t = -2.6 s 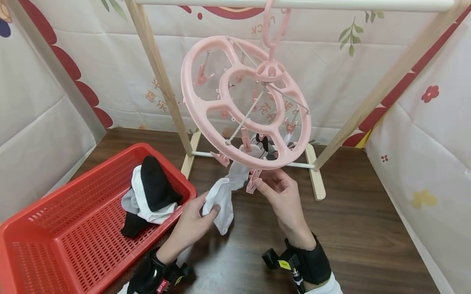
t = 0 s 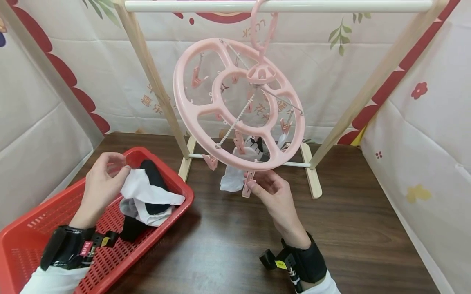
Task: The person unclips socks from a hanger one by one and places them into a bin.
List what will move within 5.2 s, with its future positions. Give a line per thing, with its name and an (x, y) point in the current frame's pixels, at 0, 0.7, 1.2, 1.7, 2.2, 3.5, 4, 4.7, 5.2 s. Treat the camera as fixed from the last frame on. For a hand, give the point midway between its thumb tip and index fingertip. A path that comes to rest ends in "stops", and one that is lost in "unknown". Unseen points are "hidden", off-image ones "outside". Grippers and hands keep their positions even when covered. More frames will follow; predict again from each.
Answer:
pink round clip hanger: (240, 104) (241, 104) (242, 107) (246, 107) (248, 108) (248, 110) (245, 111) (241, 113) (242, 114)
white sock: (235, 175) (235, 175) (235, 175) (235, 175) (235, 175) (235, 175) (235, 175) (246, 192) (246, 198)
left hand: (134, 163) (173, 178) (191, 186) (204, 193) (212, 201) (231, 208) (239, 195) (253, 183) (248, 196)
right hand: (257, 177) (260, 178) (273, 185) (281, 183) (284, 158) (276, 147) (271, 146) (264, 149) (266, 148)

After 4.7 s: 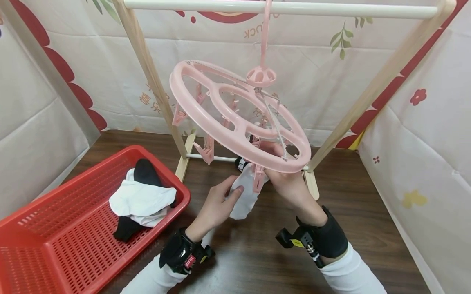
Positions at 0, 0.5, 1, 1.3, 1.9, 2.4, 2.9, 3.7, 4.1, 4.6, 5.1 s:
white sock: (244, 194) (244, 200) (236, 205) (228, 199) (188, 185) (157, 180) (147, 179) (144, 191) stops
left hand: (251, 185) (246, 198) (238, 203) (230, 196) (189, 178) (155, 166) (141, 165) (154, 167) (171, 166) (228, 152) (278, 171)
right hand: (263, 151) (265, 150) (267, 151) (269, 152) (271, 151) (272, 152) (274, 153) (273, 153) (274, 154) (270, 153) (268, 155)

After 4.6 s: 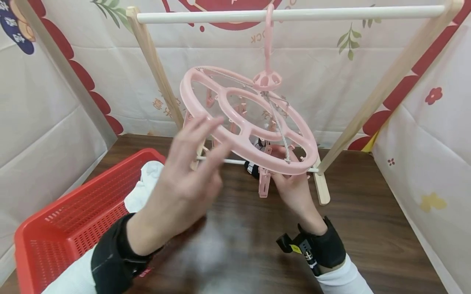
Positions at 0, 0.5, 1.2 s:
left hand: (232, 153) (280, 171) (254, 154)
right hand: (276, 155) (274, 156) (267, 170)

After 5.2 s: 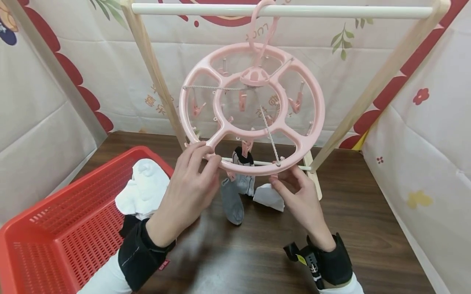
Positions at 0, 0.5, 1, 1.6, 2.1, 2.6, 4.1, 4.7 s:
white sock: (269, 197) (269, 197) (264, 207) (256, 223) (236, 214) (189, 190) (144, 182) (149, 187)
left hand: (224, 166) (253, 200) (271, 208) (264, 222) (241, 213) (195, 188) (134, 158) (144, 162)
right hand: (280, 171) (282, 177) (281, 179) (286, 174) (283, 180) (268, 189) (246, 171) (249, 173)

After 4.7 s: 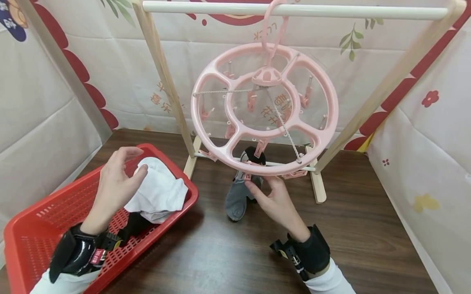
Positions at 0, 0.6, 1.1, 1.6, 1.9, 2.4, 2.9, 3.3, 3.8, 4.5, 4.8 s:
gray sock: (238, 198) (238, 198) (238, 198) (244, 214) (245, 213) (242, 222) (236, 210) (217, 194) (178, 175) (165, 174) (163, 172)
left hand: (151, 159) (193, 182) (227, 199) (247, 207) (248, 214) (244, 227) (239, 214) (219, 195) (179, 167) (159, 157) (152, 154)
right hand: (255, 173) (260, 181) (257, 183) (256, 184) (259, 181) (264, 180) (271, 179) (273, 180) (277, 180) (280, 180) (280, 182)

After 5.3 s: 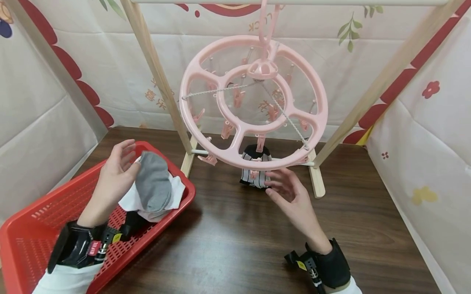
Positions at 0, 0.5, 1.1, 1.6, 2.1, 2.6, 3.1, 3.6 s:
pink round clip hanger: (253, 100) (253, 100) (253, 100) (253, 100) (256, 102) (256, 105) (261, 108) (268, 110)
black and white striped sock: (256, 169) (256, 169) (256, 169) (256, 169) (256, 169) (251, 181) (254, 191) (257, 208)
left hand: (143, 150) (167, 160) (201, 175) (237, 192) (248, 204) (244, 182) (264, 177) (263, 195)
right hand: (277, 180) (280, 176) (276, 165) (271, 151) (270, 137) (267, 143) (269, 145) (272, 146)

